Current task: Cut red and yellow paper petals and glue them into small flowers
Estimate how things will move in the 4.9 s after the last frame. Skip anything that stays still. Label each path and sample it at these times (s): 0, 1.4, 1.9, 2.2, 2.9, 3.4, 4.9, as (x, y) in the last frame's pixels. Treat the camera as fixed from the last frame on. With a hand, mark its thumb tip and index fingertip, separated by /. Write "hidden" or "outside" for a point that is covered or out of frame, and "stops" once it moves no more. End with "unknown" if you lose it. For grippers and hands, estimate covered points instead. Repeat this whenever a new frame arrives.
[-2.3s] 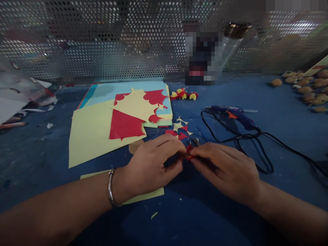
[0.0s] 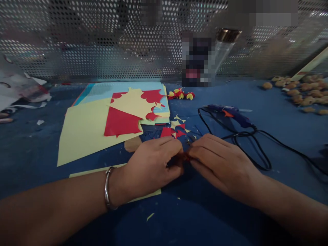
small red paper flower: (184, 156) (187, 157) (190, 159) (191, 159) (183, 144) (179, 138) (177, 135)
blue hot glue gun: (229, 113) (229, 113) (229, 113) (229, 113) (229, 113) (230, 111) (219, 111)
left hand: (172, 157)/(177, 161) (176, 158)/(175, 163) (181, 161)/(182, 164) (180, 163)/(181, 166) (174, 147)/(174, 151) (171, 142)/(170, 144) (171, 139)/(167, 141)
right hand: (192, 158)/(186, 162) (193, 161)/(189, 169) (195, 163)/(193, 171) (195, 164)/(194, 170) (220, 117)/(221, 118) (221, 113)/(236, 112) (222, 128)/(230, 124)

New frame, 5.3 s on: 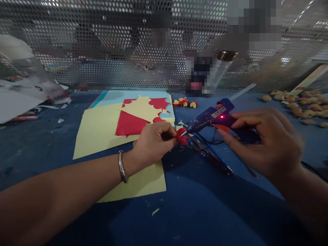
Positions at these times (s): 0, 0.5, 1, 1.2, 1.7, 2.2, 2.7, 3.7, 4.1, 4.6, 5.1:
small red paper flower: (181, 137) (181, 137) (181, 136) (181, 136) (179, 133) (174, 120) (180, 127) (183, 134) (188, 139) (190, 141) (189, 144)
blue hot glue gun: (219, 116) (220, 116) (220, 115) (220, 115) (221, 114) (230, 113) (228, 123) stops
left hand: (175, 141)/(172, 143) (175, 141)/(172, 143) (174, 141)/(173, 142) (174, 140)/(173, 142) (174, 136)/(171, 137) (172, 125)/(167, 126) (176, 131)/(173, 133) (176, 137)/(176, 139) (181, 142)/(180, 145) (182, 145)/(180, 149) (182, 147)/(179, 152)
right hand: (222, 130)/(234, 129) (221, 129)/(235, 130) (221, 128)/(235, 131) (222, 128)/(235, 131) (224, 127)/(239, 130) (227, 119)/(240, 118) (208, 128)/(212, 128) (197, 139)/(196, 142) (202, 138)/(201, 140) (199, 139)/(198, 143) (197, 141)/(195, 145)

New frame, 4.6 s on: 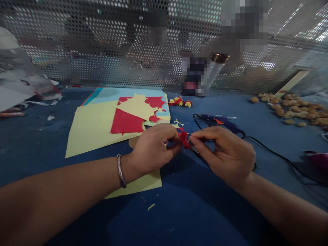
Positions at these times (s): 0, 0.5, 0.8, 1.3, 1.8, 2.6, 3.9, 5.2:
small red paper flower: (184, 139) (184, 141) (184, 141) (182, 140) (182, 137) (182, 140) (179, 132) (178, 98)
left hand: (177, 142)/(175, 147) (177, 144)/(174, 149) (176, 146)/(174, 149) (175, 145)/(173, 148) (174, 140)/(173, 145) (174, 143)/(173, 146) (172, 136)/(172, 136) (174, 98)/(177, 99)
right hand: (193, 137)/(192, 140) (192, 138)/(189, 142) (191, 139)/(188, 144) (190, 140)/(188, 144) (189, 142)/(186, 139) (192, 143)/(188, 145) (191, 140)/(187, 137) (187, 146)/(184, 148)

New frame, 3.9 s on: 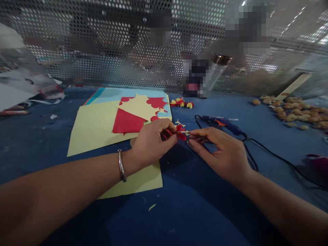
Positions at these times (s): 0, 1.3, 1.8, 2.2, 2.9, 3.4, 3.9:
small red paper flower: (181, 133) (180, 99) stops
yellow rectangular paper strip: (131, 181) (131, 181) (131, 181) (118, 184) (105, 196) stops
left hand: (174, 136)/(174, 137) (176, 99)/(179, 100) (162, 121)/(163, 124) (147, 175)/(146, 158) (135, 124)/(140, 121) (142, 111)/(133, 99) (143, 109)/(130, 104)
right hand: (193, 141)/(189, 138) (188, 147)/(186, 149) (188, 150)/(185, 154) (183, 153)/(182, 155) (182, 155)/(181, 156) stops

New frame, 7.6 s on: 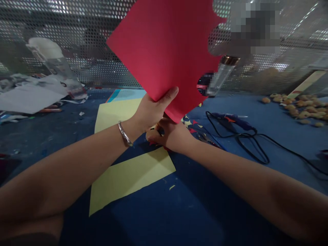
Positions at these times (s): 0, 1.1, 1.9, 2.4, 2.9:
red paper sheet with scalloped edge: (168, 44) (192, 71) (190, 60) (173, 58) (173, 55)
larger round cardboard template: (153, 135) (189, 123) (189, 116) (181, 106) (181, 104)
left hand: (179, 88)/(178, 86) (186, 118)/(182, 106) (184, 111)/(182, 100) (175, 103)/(172, 95) (175, 103)/(175, 95)
right hand: (151, 136)/(158, 132) (198, 121)/(197, 122) (215, 103)/(218, 97) (205, 90)/(210, 92) (192, 92)/(194, 91)

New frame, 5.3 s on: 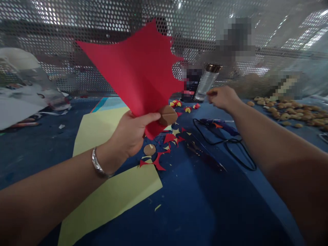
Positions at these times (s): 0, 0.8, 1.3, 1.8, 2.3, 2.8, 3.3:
red paper sheet with scalloped edge: (142, 74) (169, 97) (171, 96) (172, 87) (179, 89) (166, 79) (175, 91)
larger round cardboard template: (168, 115) (181, 140) (181, 141) (181, 138) (188, 134) (168, 128) (175, 134)
dark-handled scissors: (205, 156) hidden hidden hidden hidden (202, 149) (206, 145)
left hand: (163, 112)/(161, 106) (180, 135)/(175, 125) (183, 139)/(179, 128) (183, 137)/(181, 130) (195, 140)/(188, 129) (173, 128)/(170, 124) (178, 134)/(177, 130)

